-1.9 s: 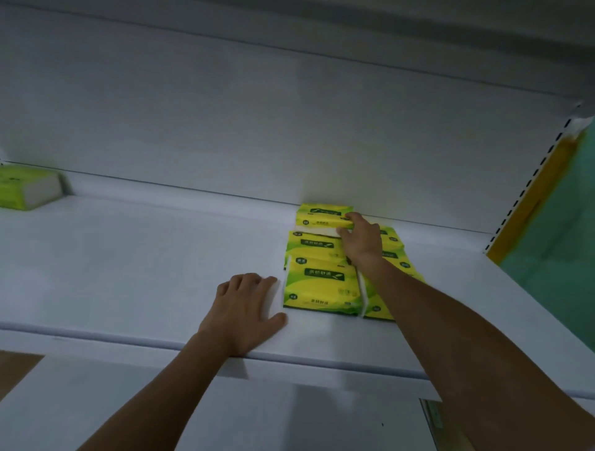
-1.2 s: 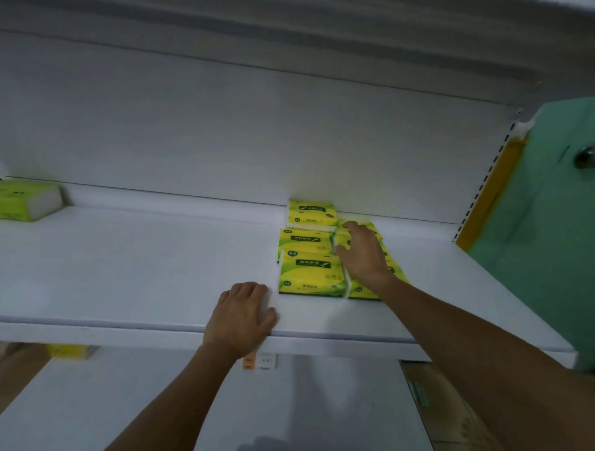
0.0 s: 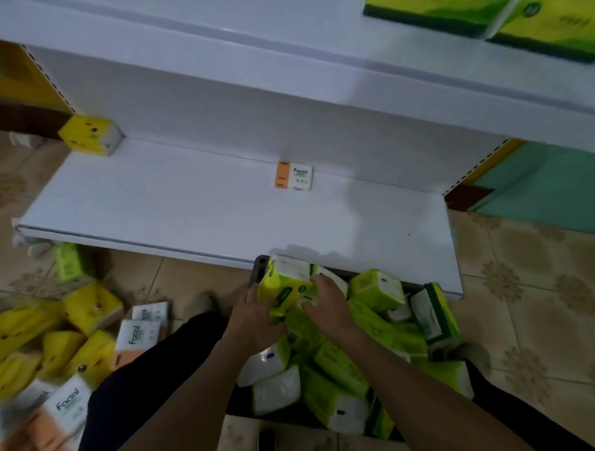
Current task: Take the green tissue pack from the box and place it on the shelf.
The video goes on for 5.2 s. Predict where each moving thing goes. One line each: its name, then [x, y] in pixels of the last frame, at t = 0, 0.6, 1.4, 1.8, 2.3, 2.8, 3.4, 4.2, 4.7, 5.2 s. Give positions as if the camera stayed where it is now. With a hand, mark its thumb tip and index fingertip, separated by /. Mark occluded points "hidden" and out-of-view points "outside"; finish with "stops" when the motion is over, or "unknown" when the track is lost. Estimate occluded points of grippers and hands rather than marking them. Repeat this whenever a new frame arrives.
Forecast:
yellow-green tissue pack: [284, 284] [285, 276] hidden outside outside outside stops
yellow-green tissue pack: hidden hidden hidden hidden hidden hidden [285, 278] [285, 278] [281, 275] [281, 260]
left hand: [284, 331]/[277, 319] [282, 312]/[273, 257] [415, 68]/outside outside [360, 27]/[351, 33] [356, 31]/[346, 43] [319, 186]/[331, 135] [268, 301]/[269, 278] [270, 308]/[265, 289] [282, 298]/[251, 256]
right hand: [304, 298]/[311, 274] [301, 265]/[313, 253] [449, 99]/outside outside outside outside [521, 73]/outside [310, 291]/[316, 266] [298, 278]/[297, 256] [308, 249]/[301, 220]

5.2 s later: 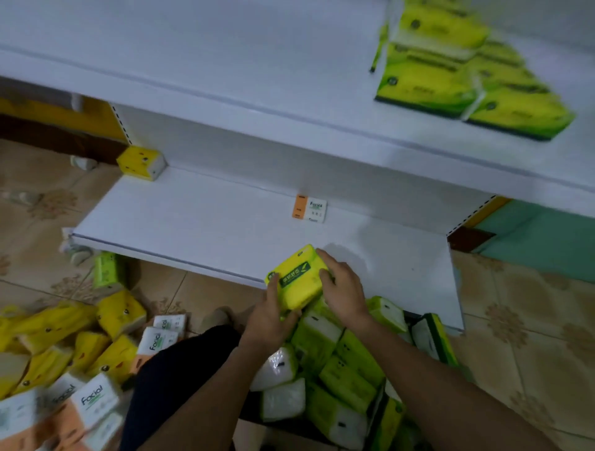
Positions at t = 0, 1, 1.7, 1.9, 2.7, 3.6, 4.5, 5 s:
yellow-green tissue pack: [297, 277] [477, 44] [446, 49] stops
yellow-green tissue pack: [389, 420] [389, 420] [389, 420] [389, 420] [389, 420] [420, 353] outside [532, 31]
left hand: [296, 310]/[273, 272] [416, 69]/[417, 35] [374, 127]/[370, 124] [385, 150]/[381, 139] [418, 383]/[413, 360] [408, 342]/[406, 320] [447, 138]/[439, 119] [442, 136]/[420, 133]
right hand: [321, 269]/[316, 245] [473, 91]/[507, 45] [461, 76]/[501, 31] [493, 103]/[534, 45] [477, 374]/[482, 360] [422, 365]/[431, 342] [579, 104]/outside [533, 60]/[552, 39]

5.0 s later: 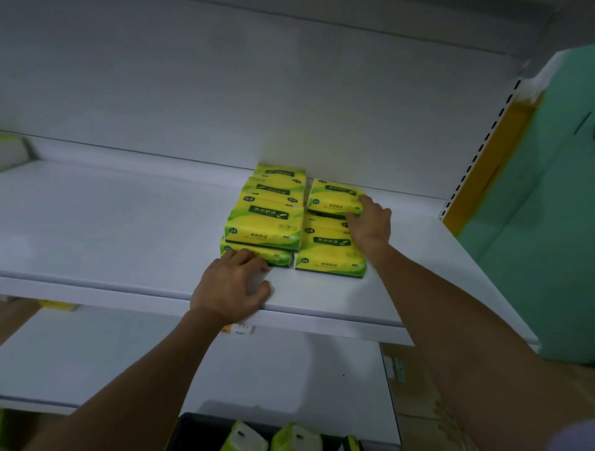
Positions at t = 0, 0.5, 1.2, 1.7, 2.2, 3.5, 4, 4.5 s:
yellow-green tissue pack: [336, 198] [331, 189] stops
yellow-green tissue pack: [351, 444] [351, 444] [351, 444] outside outside [367, 275] [349, 217] [330, 206]
left hand: [268, 287]/[263, 279] [268, 286]/[262, 280] [267, 422]/[285, 389] outside outside [305, 367]/[330, 300] [284, 304]/[284, 280] [214, 294]/[222, 277]
right hand: [350, 212]/[363, 195] [352, 212]/[349, 196] [400, 378]/[408, 377] outside outside [387, 326]/[403, 287] [366, 238]/[375, 216] [347, 234]/[355, 208]

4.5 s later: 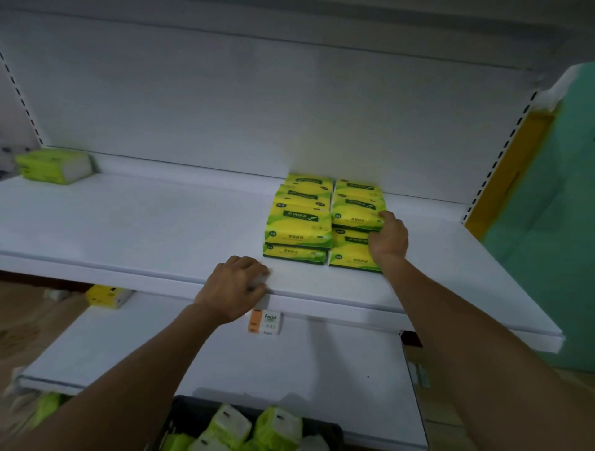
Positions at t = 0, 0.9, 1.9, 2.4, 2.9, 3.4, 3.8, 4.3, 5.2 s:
green tissue pack with cartoon eyes: hidden outside outside outside outside [11, 328] [33, 220] [54, 200] [12, 178]
left hand: [265, 283]/[266, 271] [136, 347]/[150, 316] [98, 443]/[112, 415] outside outside/[95, 420] outside outside outside/[9, 223] outside/[10, 231]
right hand: [376, 235]/[381, 212] [262, 307]/[269, 271] [185, 443]/[198, 403] outside [114, 440]/[130, 412] [50, 302]/[29, 276] [53, 222]/[50, 210] [51, 206]/[70, 189] [26, 189]/[33, 172]

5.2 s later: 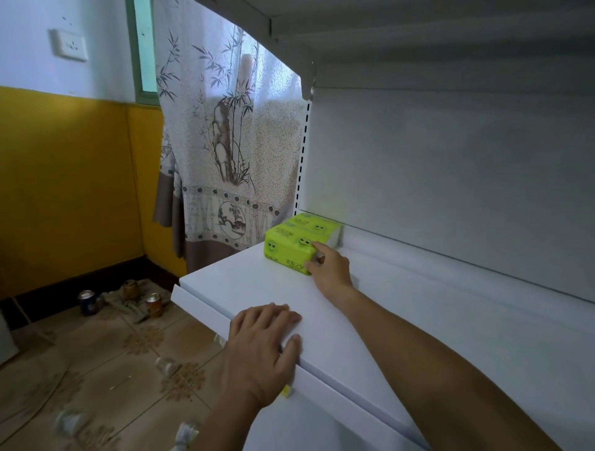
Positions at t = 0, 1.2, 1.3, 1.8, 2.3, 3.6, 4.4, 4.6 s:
green tissue pack with cartoon eyes: outside outside outside outside outside [308, 326] [278, 270] [273, 267]
left hand: [294, 332]/[300, 322] outside outside outside outside [279, 313]/[264, 311] [253, 327]/[259, 303] [246, 331]/[256, 306]
right hand: [307, 263]/[312, 243] outside outside outside outside [344, 360]/[334, 311] [301, 290]/[297, 264] [298, 283]/[292, 258]

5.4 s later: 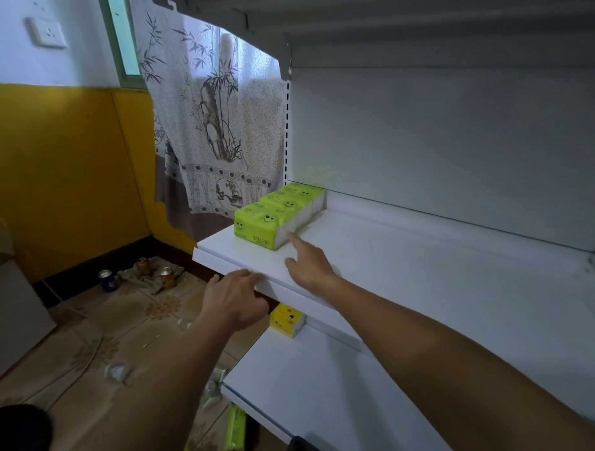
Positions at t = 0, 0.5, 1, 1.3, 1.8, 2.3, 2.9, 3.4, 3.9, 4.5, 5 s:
green tissue pack with cartoon eyes: outside outside outside outside outside [320, 413] [388, 309] [363, 256] [352, 218] [345, 211] [343, 211]
left hand: [263, 295]/[265, 269] outside outside outside outside [327, 438]/[258, 359] [375, 315]/[359, 278] [338, 285]/[326, 266] [330, 284]/[325, 275] stops
right hand: [291, 256]/[291, 230] [324, 441]/[323, 389] outside outside outside outside/[339, 388] [412, 352]/[405, 298] [381, 275]/[384, 253] [363, 236]/[367, 214] [349, 230]/[352, 221] [361, 251]/[360, 229]

